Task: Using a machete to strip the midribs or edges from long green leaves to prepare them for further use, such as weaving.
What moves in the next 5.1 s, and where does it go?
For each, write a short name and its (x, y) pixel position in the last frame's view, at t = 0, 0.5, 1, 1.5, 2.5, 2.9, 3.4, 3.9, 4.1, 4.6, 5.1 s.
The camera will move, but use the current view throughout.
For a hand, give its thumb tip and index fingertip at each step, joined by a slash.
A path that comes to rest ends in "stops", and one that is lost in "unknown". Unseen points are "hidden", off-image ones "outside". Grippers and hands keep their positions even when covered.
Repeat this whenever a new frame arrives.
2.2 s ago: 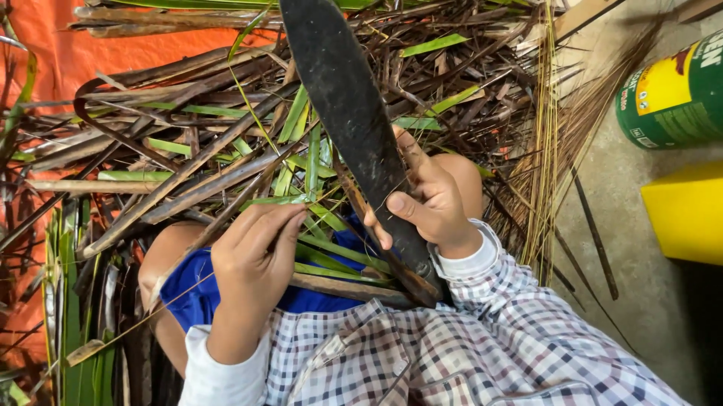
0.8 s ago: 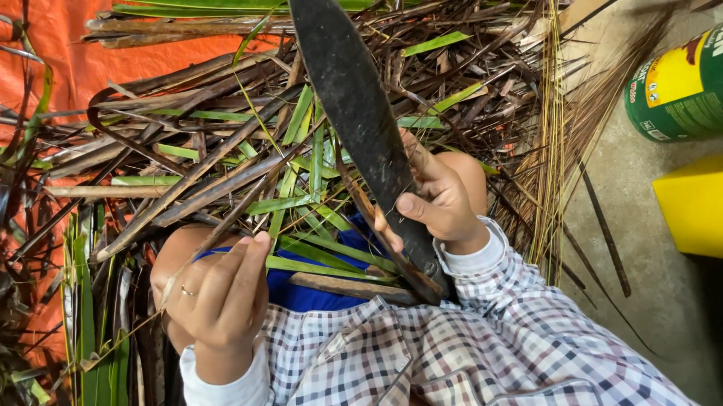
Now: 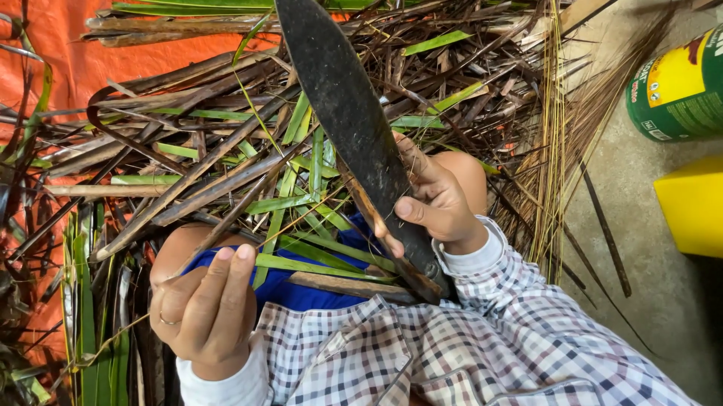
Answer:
dark-bladed machete: (364, 144) (368, 142) (371, 140) (392, 133) (411, 129) (403, 128) (411, 128) (441, 123) (439, 123) (427, 125) (424, 127)
thin leaf midrib with brown end: (265, 241) (262, 237) (272, 247) (274, 259) (269, 269) (262, 268) (245, 271) (138, 265) (132, 251) (70, 286) (18, 179)
left hand: (230, 260)/(245, 249) (237, 243)/(248, 241) (262, 252)/(261, 246) (258, 270)/(255, 260) (236, 288)/(239, 280) (220, 302)/(218, 293) (195, 305)/(195, 302) (124, 285)/(124, 285) (129, 266)/(132, 264) (66, 307)/(74, 303) outside/(1, 261)
right hand: (401, 208)/(394, 139) (404, 207)/(397, 136) (404, 203)/(405, 132) (414, 194)/(419, 125) (423, 182)/(438, 114) (416, 182)/(425, 111) (421, 176)/(435, 107) (442, 160)/(474, 84) (438, 162)/(461, 90) (430, 161)/(447, 90) (426, 159)/(423, 116)

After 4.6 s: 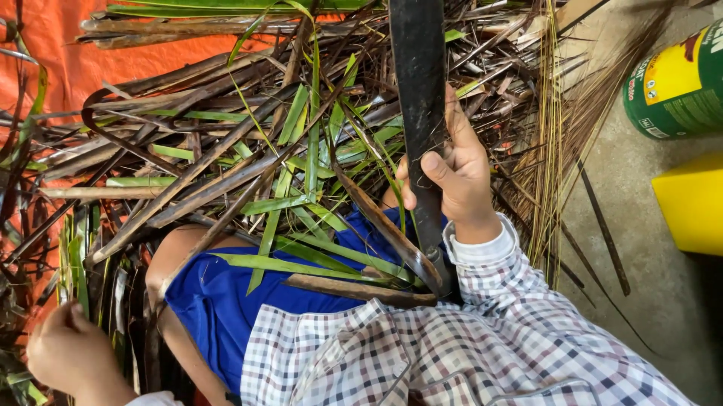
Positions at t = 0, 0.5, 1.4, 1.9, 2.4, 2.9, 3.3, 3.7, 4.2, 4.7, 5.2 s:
dark-bladed machete: (424, 122) (421, 124) (376, 138) (377, 136) (314, 192) (315, 199) (317, 200) (327, 189) (375, 143) (387, 141) (288, 240)
thin leaf midrib with brown end: (70, 288) (18, 180) (300, 192) (328, 223) (308, 226) (299, 226) (300, 227) (306, 211) (253, 218) (197, 222) (235, 229)
left hand: (66, 309)/(75, 305) outside/(0, 261) (181, 241)/(180, 236) (324, 393)/(368, 333) (315, 218)/(320, 218) (306, 217)/(319, 227) (310, 215)/(324, 235) (305, 217)/(316, 217) (235, 233)/(253, 221) (180, 241)/(193, 226) (232, 239)/(252, 250)
right hand: (426, 158)/(443, 87) (423, 156)/(419, 114) (394, 184)/(378, 148) (393, 182)/(394, 148) (344, 235)/(342, 215) (355, 221)/(338, 205) (351, 224)/(335, 217) (358, 216)/(343, 204) (392, 169)/(379, 152) (397, 162)/(383, 127) (325, 255)/(298, 242)

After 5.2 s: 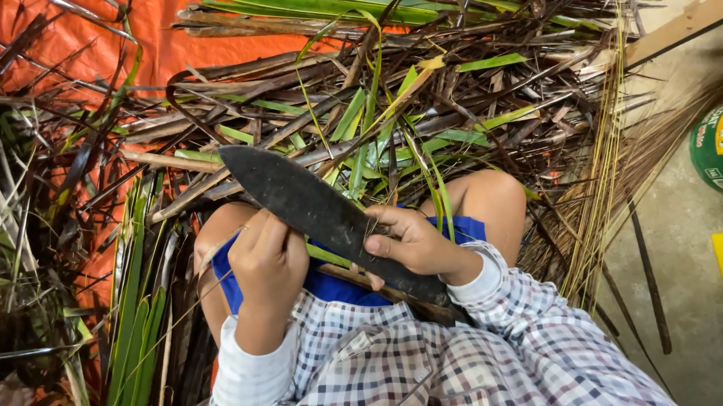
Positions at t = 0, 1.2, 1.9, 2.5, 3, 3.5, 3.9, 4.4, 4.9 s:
dark-bladed machete: (333, 226) (486, 131) (325, 232) (344, 201) (410, 179) (399, 203) stops
thin leaf midrib with brown end: (288, 206) (276, 210) (254, 227) (280, 211) (264, 198) (374, 200) (417, 223) (626, 206) hidden
left hand: (284, 216)/(299, 229) (257, 232)/(262, 223) (267, 232)/(278, 262) (272, 223)/(282, 211) (240, 221)/(250, 205) (327, 232)/(341, 222) (403, 231)/(400, 224) (294, 180)/(293, 173) (217, 186)/(224, 192)
right hand: (367, 245)/(343, 229) (493, 157)/(482, 135) (367, 257)/(338, 238) (380, 231)/(355, 203) (405, 145)/(399, 135) (429, 169)/(439, 167) (443, 226)/(437, 223) (618, 229)/(611, 224) (555, 239)/(570, 246)

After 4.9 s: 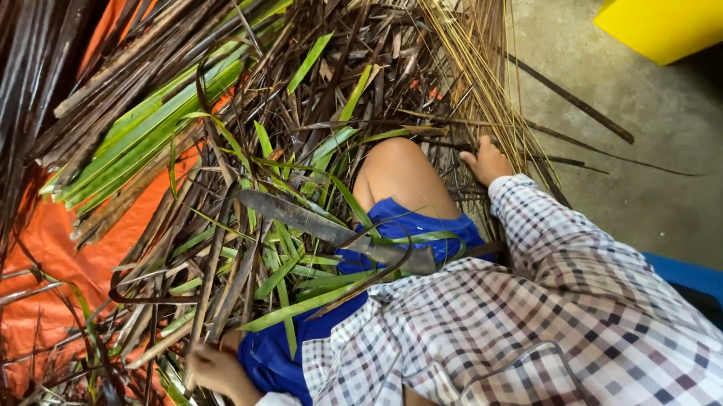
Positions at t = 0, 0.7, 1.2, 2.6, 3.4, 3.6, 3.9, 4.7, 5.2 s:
bundle of stripped yellow midribs: (474, 79) (475, 64) (448, 54) (380, 118) stops
left hand: (194, 347)/(204, 343) (207, 329)/(207, 324) (207, 329)/(209, 326) (201, 334)/(202, 327) (200, 333)/(201, 326) (201, 335)/(201, 327) (200, 338)/(201, 331) stops
right hand: (462, 153)/(479, 146) (502, 125)/(499, 118) (442, 153)/(473, 112) (322, 214)/(318, 189) (301, 206)/(313, 207) (290, 216)/(310, 201) (276, 237)/(299, 210) (302, 221)/(307, 209) (280, 225)/(299, 212)

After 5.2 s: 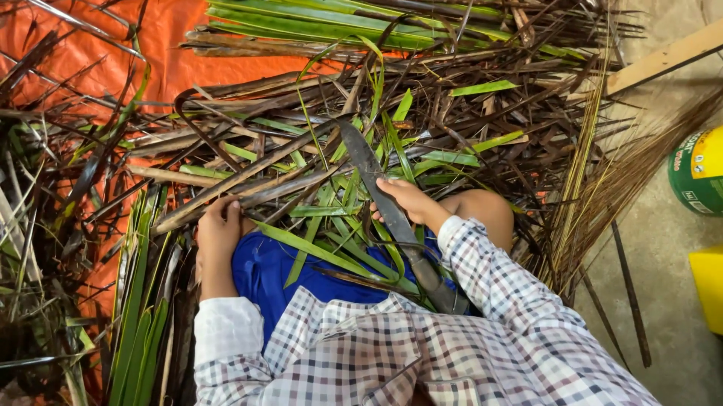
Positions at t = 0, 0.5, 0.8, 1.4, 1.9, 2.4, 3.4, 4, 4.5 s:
dark-bladed machete: (394, 218) (391, 212) (379, 202) (400, 168) (393, 152) (394, 158) (404, 175) (366, 164) (397, 136)
long dried brown palm leaf: hidden hidden hidden (289, 41) (303, 46) (287, 35) (296, 119) (364, 115) (411, 87)
left hand: (232, 204)/(236, 199) (237, 206)/(240, 201) (238, 198)/(241, 192) (264, 76)/(270, 64) (283, 67)/(287, 37) (265, 43)/(252, 31) (300, 171)/(318, 167) (350, 196)/(344, 184) (339, 196)/(333, 165)
right hand: (375, 179)/(384, 183) (372, 183)/(375, 167) (371, 191)/(367, 169) (393, 151)/(388, 142) (391, 144)/(387, 141) (389, 143)/(384, 138) (411, 170)/(395, 157) (370, 159)/(359, 136) (403, 139)/(400, 112)

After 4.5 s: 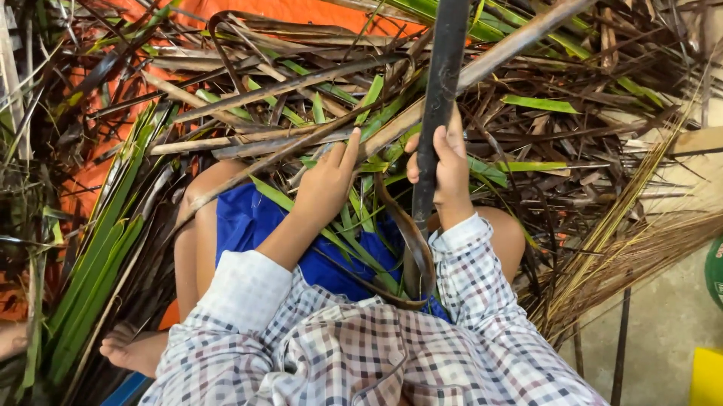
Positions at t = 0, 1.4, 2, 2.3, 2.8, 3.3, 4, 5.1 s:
dark-bladed machete: (435, 124) (343, 149) (345, 148) (354, 142) (347, 150) (344, 155) (349, 161) (386, 149)
long dried brown palm leaf: (469, 73) (412, 92) (423, 92) (440, 102) (376, 80) (364, 80) (380, 79) (416, 102)
left hand: (353, 170)/(357, 135) (341, 156)/(349, 134) (346, 157)/(358, 139) (349, 155)/(363, 141) (333, 141)/(347, 125) (343, 136)/(344, 134) (340, 137)/(350, 134) (338, 173)/(340, 174)
right hand: (441, 128)/(447, 98) (365, 186)/(342, 166) (366, 184)/(344, 164) (371, 177)/(351, 155) (366, 183)/(347, 161) (360, 182)/(345, 158) (361, 181)/(358, 139) (390, 155)/(390, 122)

